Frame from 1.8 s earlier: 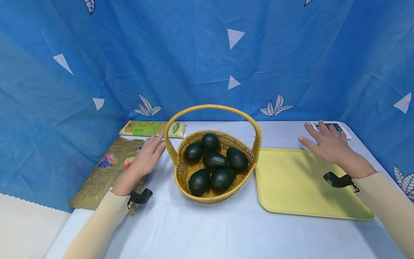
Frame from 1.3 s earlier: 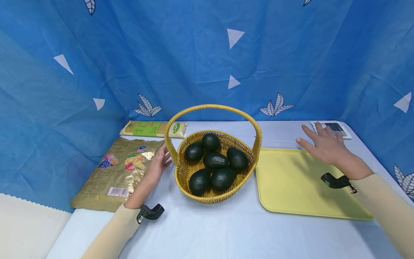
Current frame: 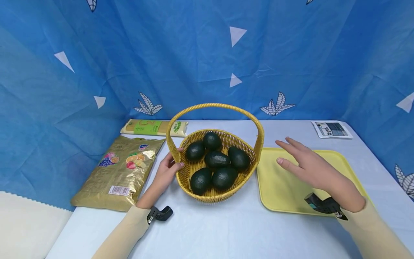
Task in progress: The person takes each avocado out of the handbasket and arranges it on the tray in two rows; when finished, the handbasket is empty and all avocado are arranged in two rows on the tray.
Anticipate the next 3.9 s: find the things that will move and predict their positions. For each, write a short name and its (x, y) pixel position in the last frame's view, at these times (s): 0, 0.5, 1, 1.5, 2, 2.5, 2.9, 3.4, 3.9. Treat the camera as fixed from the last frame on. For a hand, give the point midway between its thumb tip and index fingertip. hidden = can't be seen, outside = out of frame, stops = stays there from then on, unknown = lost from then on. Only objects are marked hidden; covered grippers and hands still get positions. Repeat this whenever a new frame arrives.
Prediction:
right hand: (278, 152) (251, 170) (222, 165) (211, 160) (209, 163) (207, 164) (207, 165) (208, 163) (210, 162)

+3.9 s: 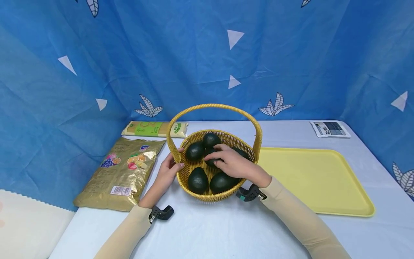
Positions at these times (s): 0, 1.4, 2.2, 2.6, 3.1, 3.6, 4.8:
dark green avocado: (214, 159) (235, 163) (268, 173) (274, 158) (271, 152) (268, 154) (266, 153)
right hand: (209, 162) (230, 161) (267, 170) (273, 153) (269, 146) (266, 149) (265, 148)

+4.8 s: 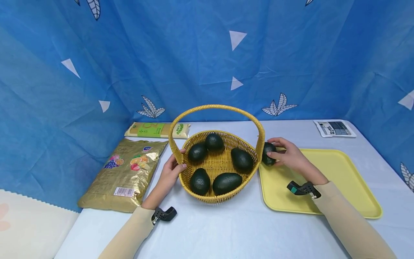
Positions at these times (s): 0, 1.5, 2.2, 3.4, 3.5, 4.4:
right hand: (268, 148) (279, 148) (254, 173) (226, 189) (226, 189) (220, 183)

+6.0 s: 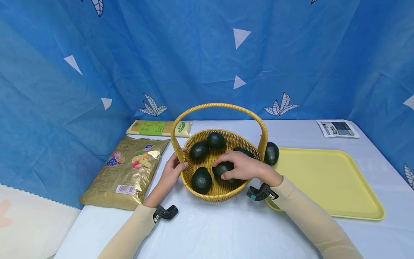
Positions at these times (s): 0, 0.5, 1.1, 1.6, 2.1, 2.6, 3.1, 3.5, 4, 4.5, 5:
dark green avocado: (226, 172) (232, 168) (266, 175) (293, 157) (300, 151) (301, 154) stops
right hand: (217, 173) (228, 166) (264, 171) (293, 151) (299, 145) (299, 148) (299, 148) (299, 146) (301, 147) (302, 146) (298, 147)

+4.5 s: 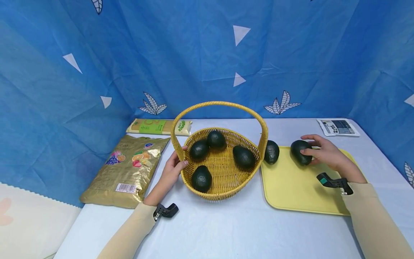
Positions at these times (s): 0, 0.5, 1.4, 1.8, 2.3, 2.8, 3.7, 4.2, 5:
right hand: (302, 145) (298, 145) (299, 143) (306, 139) (307, 133) (272, 158) (205, 169) (194, 173) (195, 181)

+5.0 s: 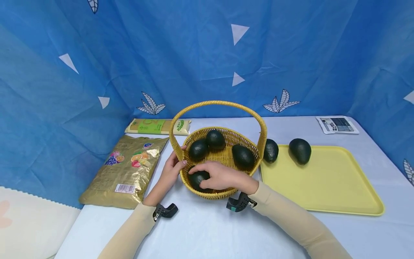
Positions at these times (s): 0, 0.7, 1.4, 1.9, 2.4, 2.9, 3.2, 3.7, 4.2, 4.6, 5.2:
dark green avocado: (200, 180) (199, 180) (207, 173) (230, 165) (260, 166) (307, 157) (330, 150) (340, 148) (344, 150) stops
right hand: (194, 181) (192, 182) (199, 175) (227, 167) (260, 167) (309, 154) (331, 145) (339, 143) (341, 144) (341, 147) (344, 146)

